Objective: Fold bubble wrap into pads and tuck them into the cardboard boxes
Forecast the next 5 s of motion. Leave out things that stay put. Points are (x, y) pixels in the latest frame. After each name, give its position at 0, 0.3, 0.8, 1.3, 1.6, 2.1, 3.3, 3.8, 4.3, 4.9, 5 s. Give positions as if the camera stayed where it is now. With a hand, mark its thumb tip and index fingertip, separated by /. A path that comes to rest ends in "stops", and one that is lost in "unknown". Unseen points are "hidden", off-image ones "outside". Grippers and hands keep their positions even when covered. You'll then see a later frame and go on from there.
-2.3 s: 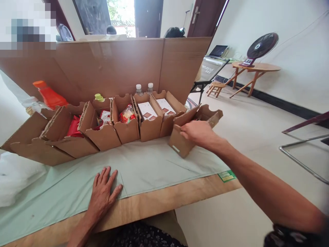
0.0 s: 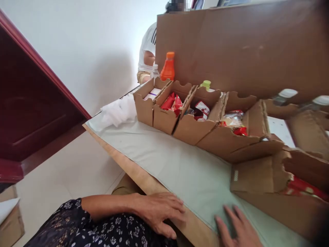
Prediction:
long bubble wrap strip: hidden hidden (112, 113) (121, 116) (161, 160) (181, 189) (180, 188) (181, 191) (181, 190) (194, 207) (192, 208)
left hand: (177, 239)/(187, 224) (134, 136)/(138, 130) (112, 111)/(111, 110) (116, 110)/(112, 112) (156, 143)/(148, 146) (177, 182)/(182, 161) (169, 193)/(175, 176) (169, 192)/(178, 181) (150, 166)/(151, 157) (191, 159)/(204, 152) (189, 166)/(204, 160)
right hand: (206, 210)/(209, 199) (179, 188)/(180, 177) (180, 189)/(181, 178) (179, 185)/(181, 174) (168, 168)/(174, 150) (191, 182)/(187, 180) (179, 195)/(183, 179) (183, 197)/(186, 182) (231, 224)/(232, 215) outside/(206, 233) outside/(209, 237)

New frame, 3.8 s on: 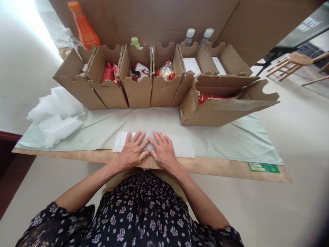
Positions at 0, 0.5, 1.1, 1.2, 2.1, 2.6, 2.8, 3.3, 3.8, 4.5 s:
long bubble wrap strip: (153, 144) (153, 145) (164, 147) (163, 149) (158, 133) (155, 135) (154, 134) (152, 135) (153, 136) (198, 139)
left hand: (146, 151)/(149, 139) (123, 143)/(120, 136) (150, 117)/(156, 106) (150, 124)/(158, 113) (149, 150)/(149, 136) (148, 147)/(152, 142) (149, 149)/(151, 144) (147, 146)/(149, 139) (145, 138)/(144, 134) (183, 139)/(181, 118)
right hand: (155, 147)/(154, 136) (186, 142)/(186, 137) (171, 172)/(176, 157) (171, 173)/(179, 158) (164, 161)/(158, 154) (164, 152)/(161, 146) (162, 152)/(157, 149) (159, 148)/(154, 143) (158, 142)/(155, 137) (208, 141)/(204, 137)

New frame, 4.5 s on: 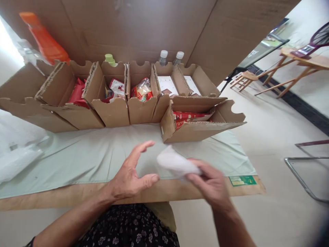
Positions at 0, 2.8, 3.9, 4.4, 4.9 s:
cardboard box with red snack packets: (199, 121) (219, 135) hidden (241, 144) (234, 113)
long bubble wrap strip: (177, 163) hidden (271, 168) stops
left hand: (159, 172)/(156, 145) (163, 164)/(148, 125) (224, 226)/(231, 182) (177, 174)/(184, 161) (172, 175)/(179, 166)

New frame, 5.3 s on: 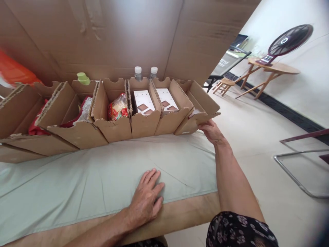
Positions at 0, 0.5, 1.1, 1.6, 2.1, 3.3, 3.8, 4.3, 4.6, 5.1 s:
cardboard box with white carton: (171, 106) (171, 106) (175, 120) (204, 182) (155, 196) (141, 137) (136, 137) stops
small bubble wrap sheet: hidden hidden hidden hidden hidden hidden outside (58, 198) (45, 206) (57, 224)
left hand: (156, 198)/(164, 186) (157, 198)/(164, 186) (151, 191)/(154, 169) (166, 231)/(163, 186) outside/(126, 194) (105, 151)/(108, 138) outside outside/(78, 237) (20, 236)/(22, 218) outside/(29, 232)
right hand: (198, 125)/(198, 118) (206, 125)/(210, 118) (182, 139)/(177, 136) (245, 211)/(233, 193) (165, 224)/(165, 192) (151, 164)/(164, 148) (96, 207)/(98, 197) (80, 194)/(90, 176) (72, 202)/(83, 181) (119, 197)/(115, 191)

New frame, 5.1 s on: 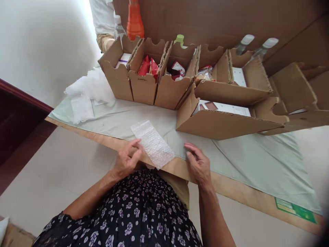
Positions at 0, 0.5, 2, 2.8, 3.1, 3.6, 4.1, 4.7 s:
small bubble wrap sheet: (153, 144) (155, 145) (124, 127) (90, 115) (95, 115) (89, 110) stops
left hand: (140, 150)/(143, 139) (138, 133)/(138, 133) (101, 125)/(106, 119) (79, 96)/(79, 91) (82, 99)/(83, 96) (77, 92)/(58, 82) (94, 105)/(91, 91) (89, 103)/(79, 89)
right hand: (188, 152)/(183, 147) (170, 154)/(169, 155) (122, 104)/(117, 104) (104, 100)/(94, 96) (110, 105)/(109, 98) (93, 87)/(91, 80) (96, 92)/(87, 93) (98, 93)/(91, 93)

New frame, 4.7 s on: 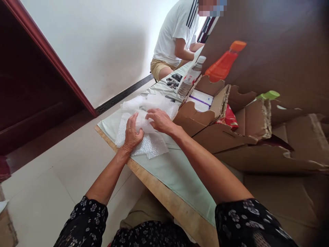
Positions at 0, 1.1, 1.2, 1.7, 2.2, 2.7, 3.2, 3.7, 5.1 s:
bubble wrap sheet: (145, 123) (214, 203) (218, 204) outside (229, 239) (227, 239) (227, 239) (228, 242) (215, 207)
left hand: (139, 129)/(138, 113) (202, 192)/(183, 162) (208, 204)/(193, 171) (218, 219)/(217, 222) (193, 211)/(193, 215) (220, 246)/(222, 221) (217, 244)/(220, 220) outside/(228, 241) (202, 232)/(188, 196)
right hand: (153, 121)/(146, 119) (266, 236)/(257, 217) (236, 220)/(237, 205) outside outside outside/(226, 228) outside/(234, 235) outside/(230, 234) (212, 242)/(205, 227)

